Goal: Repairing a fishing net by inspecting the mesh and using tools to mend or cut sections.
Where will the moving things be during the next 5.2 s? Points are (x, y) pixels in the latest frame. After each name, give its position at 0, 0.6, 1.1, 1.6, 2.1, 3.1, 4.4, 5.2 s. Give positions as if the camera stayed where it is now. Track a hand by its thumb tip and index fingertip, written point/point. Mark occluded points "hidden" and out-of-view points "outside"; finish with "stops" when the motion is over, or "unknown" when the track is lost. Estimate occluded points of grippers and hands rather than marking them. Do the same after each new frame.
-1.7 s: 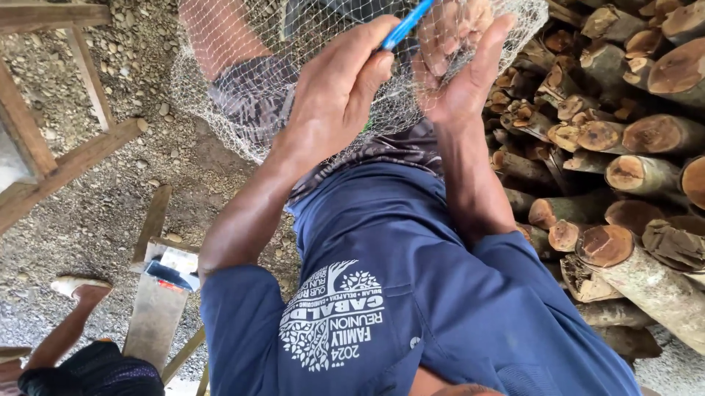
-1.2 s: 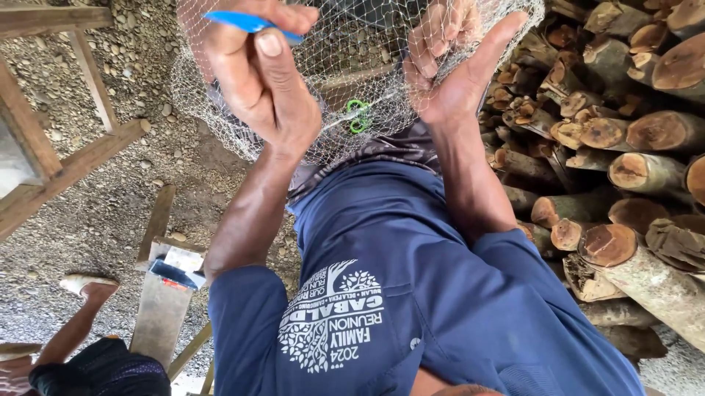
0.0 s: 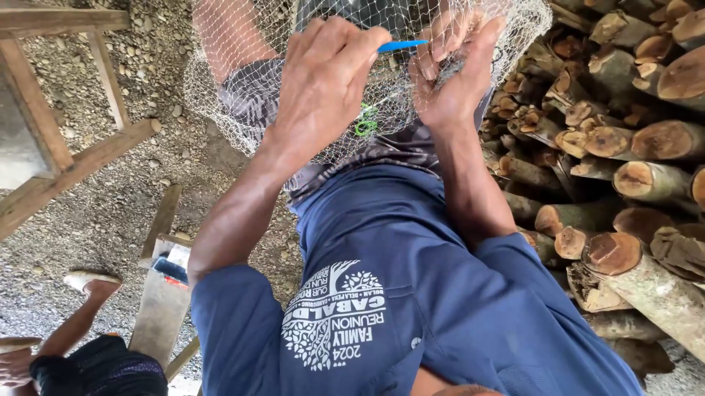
blue netting needle: (388, 46) (391, 36) (409, 49) (339, 204) (349, 157) (352, 216) (485, 111) (386, 34)
white mesh fishing net: (369, 77) (380, 78) (368, 115) (361, 69) (364, 71) (362, 80) (323, 58) (372, 85)
left hand: (367, 51)/(385, 39) (383, 37)/(398, 27) (407, 58)/(418, 13) (361, 189)/(369, 180) (367, 153)/(370, 116) (390, 188)/(411, 166) (473, 126)/(463, 69) (378, 33)/(382, 30)
right hand: (498, 21)/(443, 41) (487, 21)/(443, 47) (475, 21)/(434, 46) (435, 49)/(432, 44) (438, 52)/(425, 29) (409, 74)/(425, 31) (451, 38)/(432, 61) (441, 34)/(427, 45)

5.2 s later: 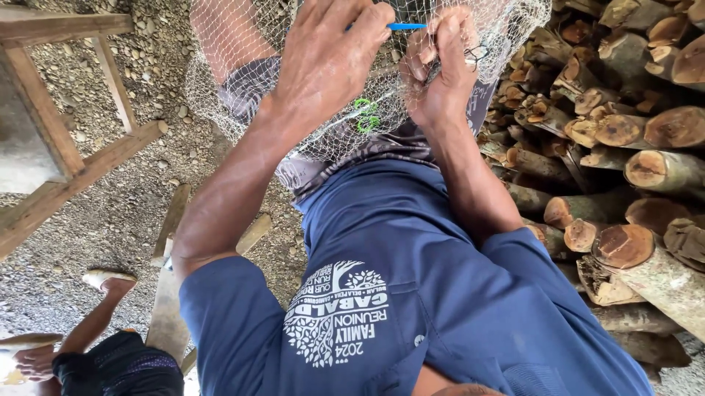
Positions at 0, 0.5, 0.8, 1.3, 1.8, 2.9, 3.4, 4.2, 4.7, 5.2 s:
blue netting needle: (388, 26) (395, 28) (418, 33) (314, 114) (350, 178) (369, 95) (376, 95) outside outside (537, 195)
white mesh fishing net: (374, 79) (380, 81) (323, 64) (368, 67) (358, 73) (373, 34) (375, 41) (389, 69) (307, 46) (348, 62)
left hand: (380, 26)/(383, 22) (395, 28)/(397, 21) (440, 45)/(452, 21) (335, 113)/(338, 96) (353, 167)/(372, 146) (395, 100)/(395, 54) (389, 101)/(397, 62) outside (453, 15)/outside (562, 228)/(558, 220)
right hand: (445, 25)/(431, 37) (445, 24)/(425, 57) (422, 40)/(407, 35) (422, 46)/(413, 55) (427, 42)/(423, 62) outside outside (496, 15)/outside (464, 19)/outside (436, 43)/(434, 22)

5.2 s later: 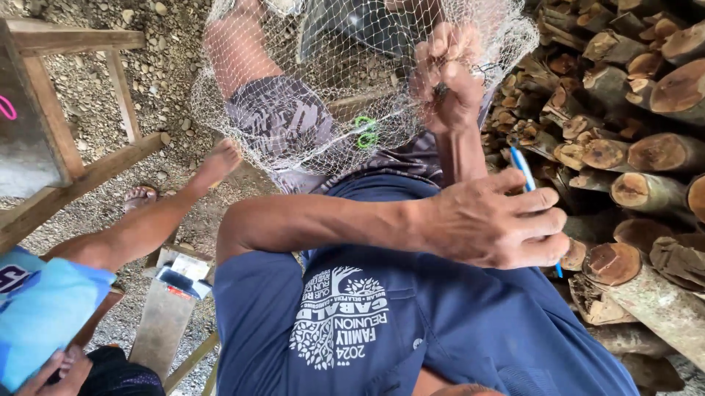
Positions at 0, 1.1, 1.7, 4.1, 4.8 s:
blue netting needle: (535, 209) (416, 92) (415, 82) hidden (414, 87)
white mesh fishing net: (358, 82) (350, 73) (345, 69) (376, 93) (369, 140)
left hand: (559, 241)/(556, 234) (416, 98)/(422, 77) (408, 95)/(410, 72) unknown
right hand: (440, 68)/(438, 50) (476, 59)/(443, 52) (448, 70)/(450, 59) (433, 70)/(437, 56) (429, 76)/(435, 75)

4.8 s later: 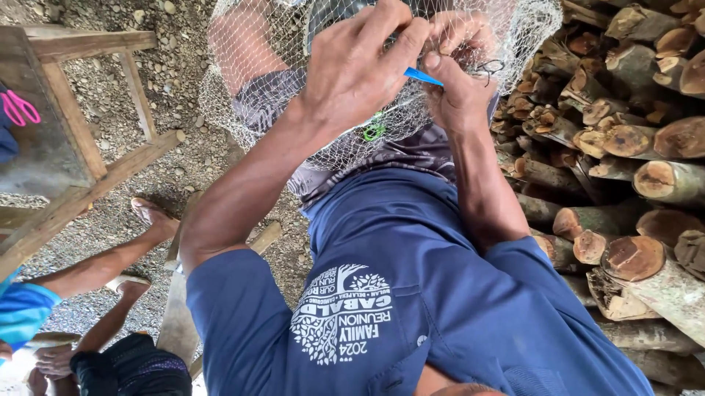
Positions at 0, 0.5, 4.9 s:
blue netting needle: (410, 73) (410, 69) (403, 6)
white mesh fishing net: (369, 130) (379, 117) (390, 96)
left hand: (395, 34)/(418, 27) (404, 31)/(408, 36) (387, 26)/outside
right hand: (428, 61)/(437, 59) (423, 75)/(413, 75) (447, 70)/(456, 95)

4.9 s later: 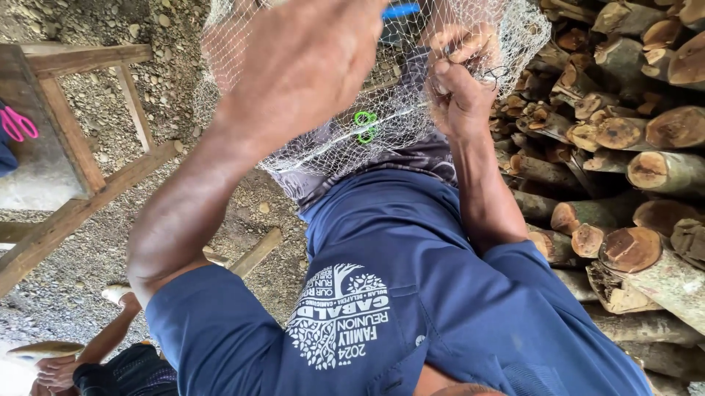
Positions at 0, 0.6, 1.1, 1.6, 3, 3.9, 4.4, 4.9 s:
blue netting needle: (394, 11) (390, 43) (398, 40) hidden (359, 108) (274, 133) (317, 161) (280, 190)
white mesh fishing net: (386, 99) (391, 100) (394, 93) (317, 80) (397, 90) (369, 92) (365, 96) (366, 97)
left hand: (379, 30)/outside (388, 43)/(391, 33) (392, 38)/(395, 27) unknown
right hand: (441, 71)/(451, 95) (441, 63)/(452, 87) (437, 59)/(442, 83) (431, 70)/(440, 80) (441, 67)/(452, 92) (436, 69)/(449, 95) (435, 79)/(446, 103) (425, 73)/(438, 42)

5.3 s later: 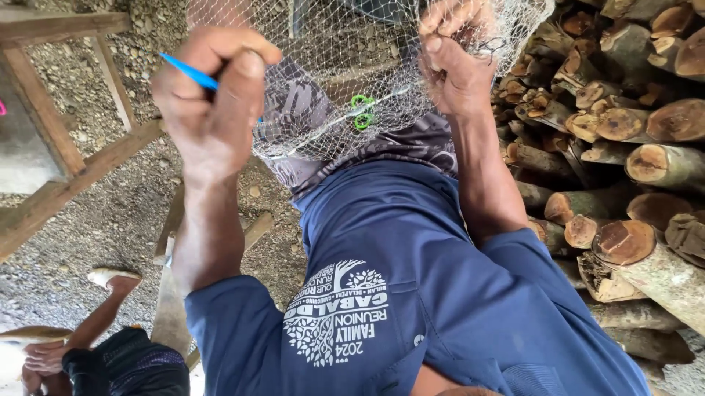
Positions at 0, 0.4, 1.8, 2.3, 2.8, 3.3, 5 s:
blue netting needle: (204, 80) (273, 128) hidden (505, 201) (530, 226) (394, 24) (353, 141)
white mesh fishing net: (358, 68) (371, 64) (355, 97) (351, 61) (355, 65) (288, 65) (359, 37)
left hand: (252, 63)/(272, 61) (311, 111)/(327, 109) unknown
right hand: (428, 46)/(434, 53) (481, 4)/(461, 19) (460, 14)/(447, 25) (461, 26)/(456, 46) (482, 22)/(456, 19) (480, 3)/(452, 39) (472, 14)/(452, 50)

